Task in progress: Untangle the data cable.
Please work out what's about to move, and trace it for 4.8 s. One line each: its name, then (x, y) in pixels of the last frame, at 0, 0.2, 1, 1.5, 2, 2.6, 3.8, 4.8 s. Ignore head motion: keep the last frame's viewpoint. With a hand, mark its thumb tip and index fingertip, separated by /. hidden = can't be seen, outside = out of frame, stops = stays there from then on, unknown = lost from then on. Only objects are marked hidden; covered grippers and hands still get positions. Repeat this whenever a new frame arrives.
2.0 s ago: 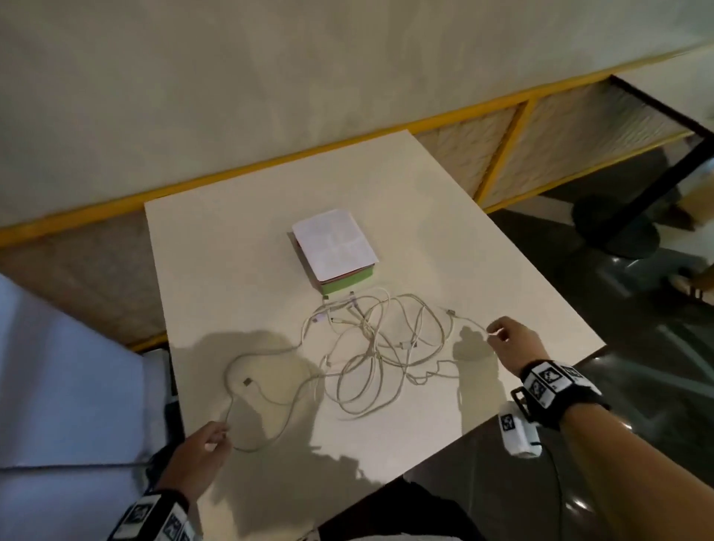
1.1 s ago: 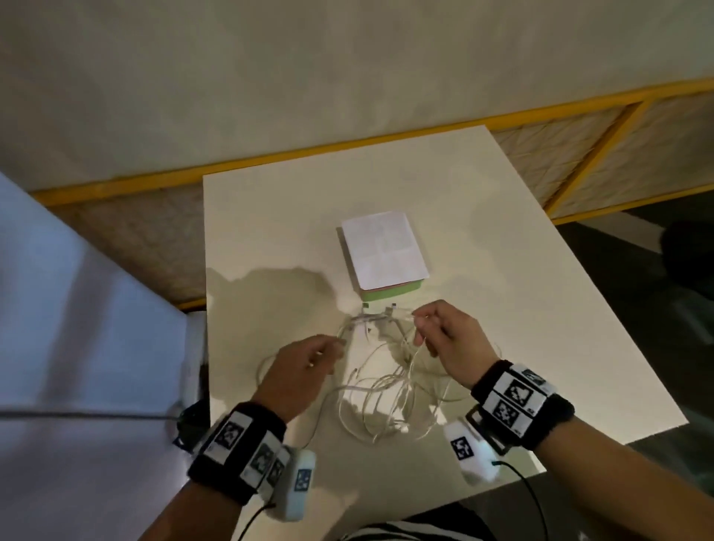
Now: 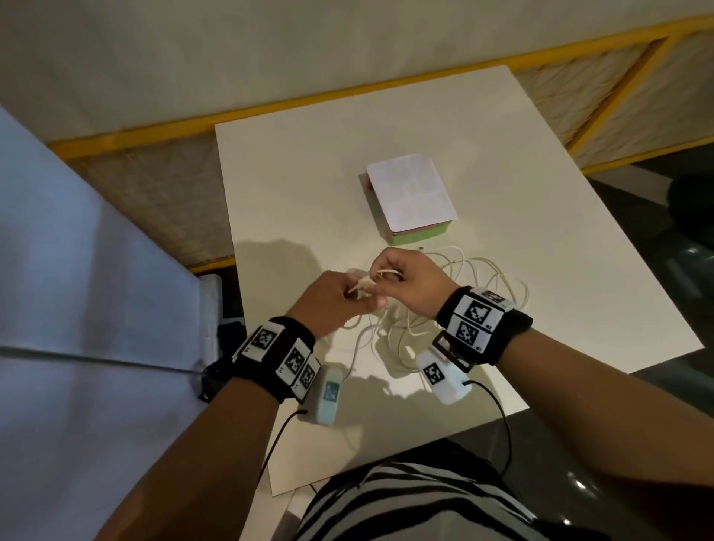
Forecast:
bunch of white data cables: (413, 312) (405, 310) (405, 301) (404, 295) (410, 297) (416, 307) (408, 306) (405, 287)
left hand: (384, 299)/(376, 304) (354, 268)/(356, 283) (403, 244)/(388, 242) (342, 193)/(345, 195) (394, 207)/(391, 214) (173, 255)/(197, 266) (211, 311)/(204, 322) (263, 205)/(277, 235)
right hand: (368, 282)/(373, 278) (390, 285)/(394, 280) (407, 250)/(408, 263) (426, 267)/(427, 271) (391, 262)/(384, 242) (553, 331)/(551, 335) (322, 335)/(335, 331) (365, 290)/(373, 292)

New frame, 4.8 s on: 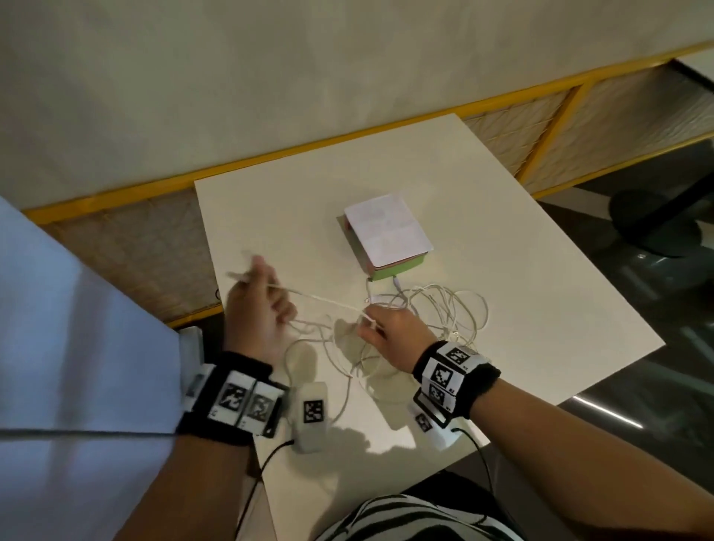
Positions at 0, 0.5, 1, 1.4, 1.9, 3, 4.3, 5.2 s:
bunch of white data cables: (396, 318) (401, 331) (403, 328) (409, 327) (407, 335) (397, 347) (411, 323) (382, 319)
left hand: (257, 255)/(272, 282) (333, 260)/(347, 290) (303, 226)/(316, 239) (246, 237)/(265, 244) (218, 281)/(227, 292) (261, 317)/(252, 337) (405, 257)/(415, 260) (261, 241)/(266, 245)
right hand: (357, 325)/(365, 326) (406, 258)/(395, 270) (442, 295)/(457, 309) (488, 295)/(518, 313) (518, 321)/(538, 335) (455, 331)/(451, 326) (412, 242)/(411, 241) (450, 264)/(447, 268)

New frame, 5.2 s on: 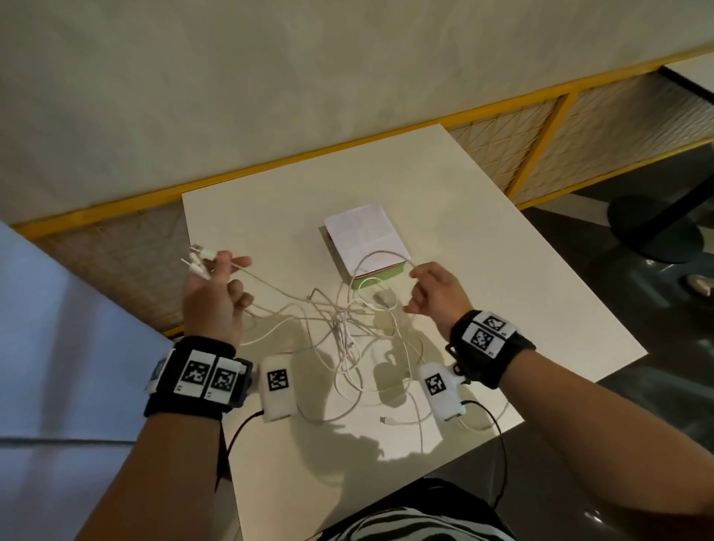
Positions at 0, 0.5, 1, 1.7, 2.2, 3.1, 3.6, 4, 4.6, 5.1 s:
bunch of white data cables: (346, 329) (360, 334) (365, 331) (350, 336) (352, 332) (338, 338) (338, 334) (343, 328) (332, 343) (319, 312)
left hand: (225, 253)/(229, 257) (205, 273)/(216, 272) (259, 268)/(271, 266) (198, 266)/(209, 265) (140, 275)/(147, 277) (205, 275)/(195, 289) (198, 266)/(187, 283) (132, 217)/(136, 248) (225, 240)/(227, 263) (85, 237)/(88, 256)
right hand: (418, 274)/(412, 279) (495, 297)/(500, 301) (454, 293)/(462, 270) (409, 336)/(403, 316) (516, 285)/(504, 278) (378, 311)/(377, 294) (369, 264)/(364, 268) (411, 248)/(404, 253) (323, 324)/(325, 263) (332, 286)/(343, 305)

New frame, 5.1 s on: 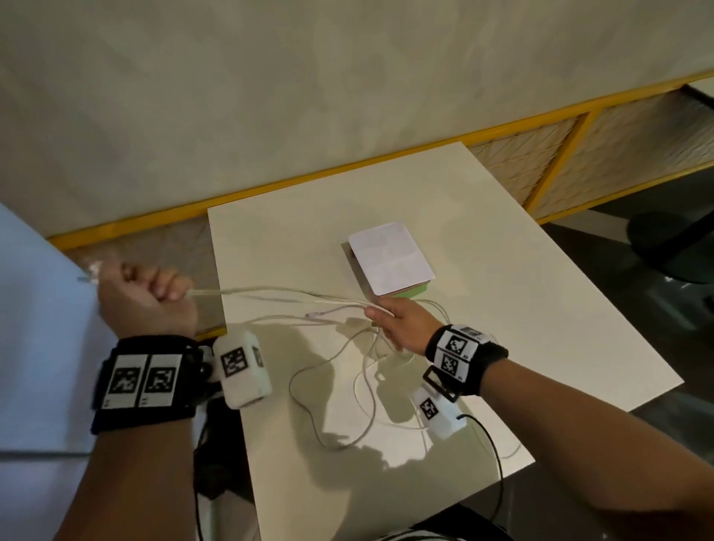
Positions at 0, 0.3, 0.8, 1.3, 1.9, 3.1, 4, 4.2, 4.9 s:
bunch of white data cables: (351, 335) (347, 349) (362, 353) (381, 337) (362, 328) (390, 360) (393, 371) (391, 377) (355, 385)
left hand: (129, 258)/(134, 278) (119, 329)/(120, 345) (342, 309)/(329, 302) (370, 304)/(343, 325) (270, 236)/(269, 273) (381, 319)/(370, 341) (195, 343)/(208, 361) (206, 357)/(216, 375) (231, 359)/(232, 377)
right hand: (363, 308)/(373, 326) (379, 348)/(412, 356) (386, 322)/(400, 328) (401, 310)/(423, 321) (432, 359)/(451, 360) (385, 349)/(373, 277) (521, 379)/(525, 369) (508, 394)/(491, 358) (362, 315)/(376, 300)

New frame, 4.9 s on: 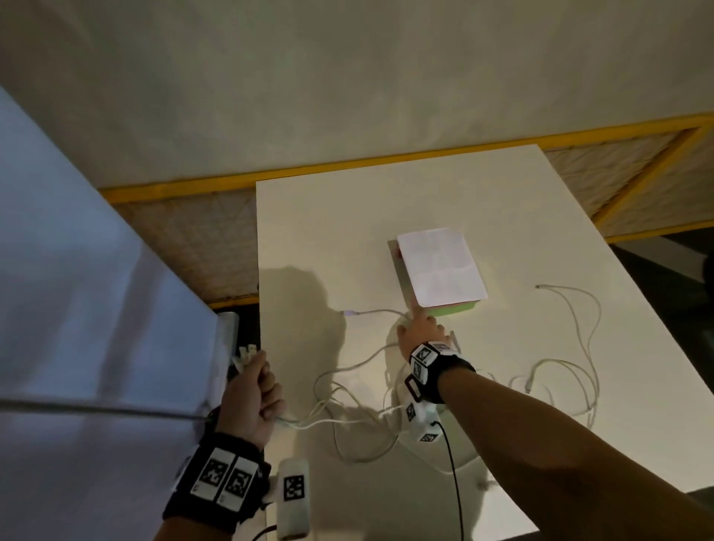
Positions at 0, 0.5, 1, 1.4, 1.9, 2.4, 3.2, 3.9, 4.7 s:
bunch of white data cables: (385, 402) (442, 384) (446, 387) (412, 398) (400, 398) (393, 399) (402, 394) (416, 400) (415, 392)
left hand: (263, 352)/(263, 374) (299, 327)/(311, 346) (334, 347)/(321, 359) (310, 333)/(316, 333) (282, 316)/(293, 332) (299, 318)/(305, 338) (383, 302)/(381, 326) (287, 265)/(303, 298) (229, 249)/(225, 286)
right hand: (402, 324)/(418, 309) (340, 374)/(336, 371) (362, 371)/(356, 368) (374, 365)/(371, 361) (410, 380)/(412, 383) (406, 369)/(419, 367) (371, 331)/(373, 338) (433, 363)/(431, 354) (517, 386)/(516, 371)

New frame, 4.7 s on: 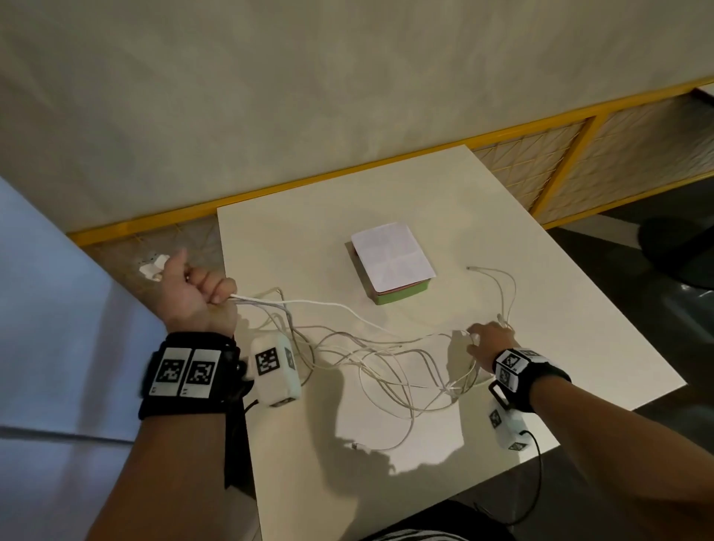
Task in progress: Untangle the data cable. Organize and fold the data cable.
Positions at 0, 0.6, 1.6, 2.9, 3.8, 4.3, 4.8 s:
bunch of white data cables: (374, 357) (369, 361) (355, 369) (402, 340) (367, 328) stops
left hand: (188, 249)/(187, 278) (159, 271)/(158, 296) (260, 282)/(250, 308) (368, 353)/(371, 302) (291, 299)/(267, 324) (287, 293)/(260, 323) (249, 291)/(239, 325)
right hand: (469, 346)/(468, 334) (471, 361)/(496, 367) (304, 342)/(321, 347) (368, 335)/(378, 332) (437, 349)/(444, 340) (428, 362)/(459, 367) (457, 348)/(456, 357)

